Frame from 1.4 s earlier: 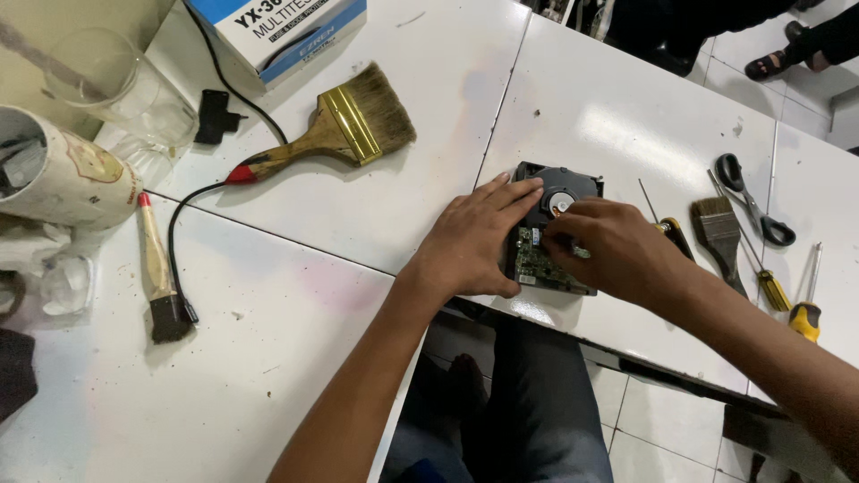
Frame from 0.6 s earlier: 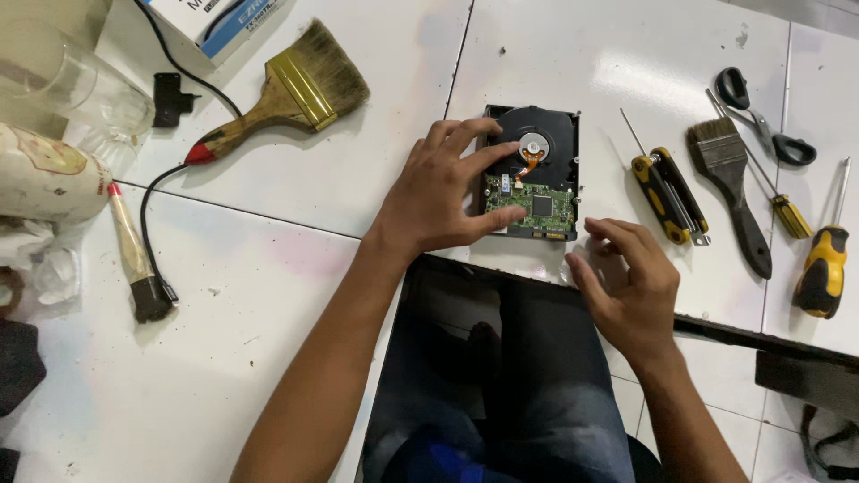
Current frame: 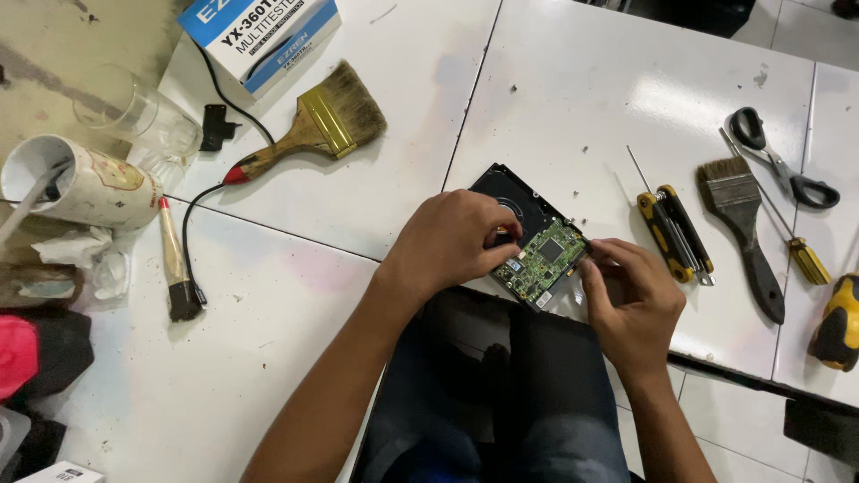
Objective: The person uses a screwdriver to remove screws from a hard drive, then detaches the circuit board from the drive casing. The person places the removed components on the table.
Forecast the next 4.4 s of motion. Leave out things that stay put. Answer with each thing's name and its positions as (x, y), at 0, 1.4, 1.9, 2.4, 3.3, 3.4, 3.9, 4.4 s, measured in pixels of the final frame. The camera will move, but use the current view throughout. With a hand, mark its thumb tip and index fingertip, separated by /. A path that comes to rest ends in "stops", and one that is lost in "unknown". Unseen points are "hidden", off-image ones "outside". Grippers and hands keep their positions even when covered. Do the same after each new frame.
left hand: (515, 250)/(514, 228) (526, 257)/(504, 245) (512, 262)/(507, 251) (517, 251)/(505, 241) (532, 246)/(523, 185) (533, 250)/(521, 176) (532, 255)/(516, 171) (526, 248)/(519, 178)
right hand: (583, 259)/(595, 242) (532, 314)/(597, 231) (534, 305)/(602, 225) (532, 303)/(601, 225) (573, 289)/(614, 234) (577, 289)/(612, 235) (541, 312)/(597, 233) (524, 308)/(590, 224)

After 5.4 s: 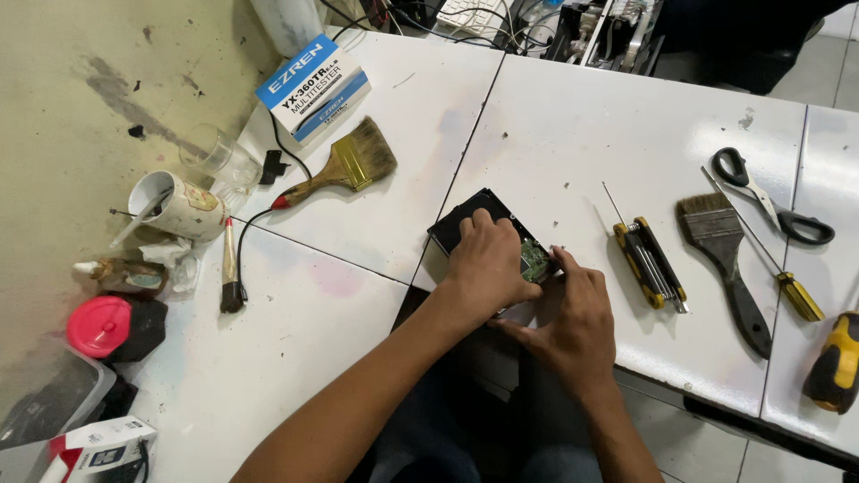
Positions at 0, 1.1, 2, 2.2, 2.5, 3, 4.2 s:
black hard drive: (491, 246) (481, 241) (477, 235) (476, 229) (467, 225) (465, 221) (460, 219)
green circuit board: (528, 266) (500, 267) (488, 261) (489, 255) (487, 249) (495, 242) (497, 252)
left hand: (547, 288)/(499, 241) (506, 259)/(494, 244) (502, 249)/(487, 239) (497, 236)/(477, 231) (507, 250)/(475, 231) (501, 262)/(474, 227) (492, 259)/(500, 238)
right hand: (498, 323)/(555, 246) (517, 297)/(522, 267) (521, 292)/(535, 254) (525, 286)/(541, 256) (525, 283)/(538, 256) (522, 277)/(535, 250) (508, 278)/(525, 231)

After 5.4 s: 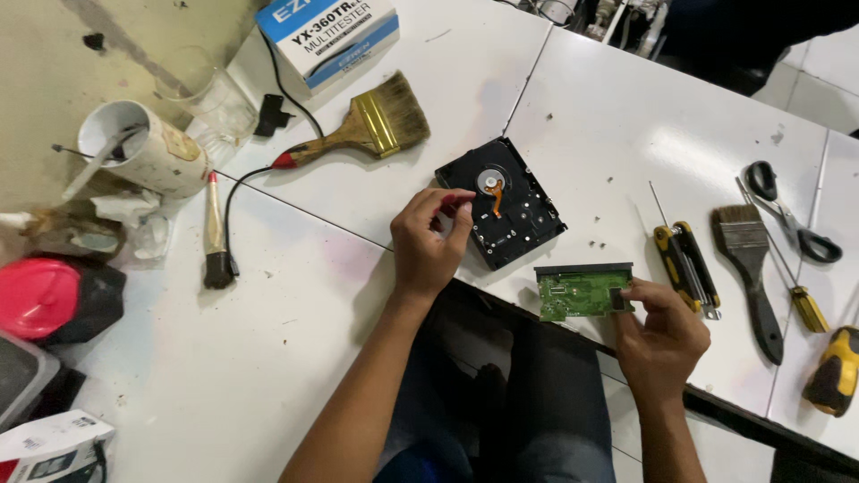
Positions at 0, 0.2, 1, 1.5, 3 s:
green circuit board: (584, 291) (584, 291) (597, 270) (589, 283) (587, 275)
left hand: (463, 205)/(473, 198) (468, 209)/(479, 204) (476, 205)/(481, 203) (478, 203)/(480, 201) (615, 294)/(574, 264)
right hand: (623, 303)/(626, 297) (625, 309)/(630, 298) (626, 288)/(634, 282) (617, 297)/(628, 292) (601, 313)/(619, 319)

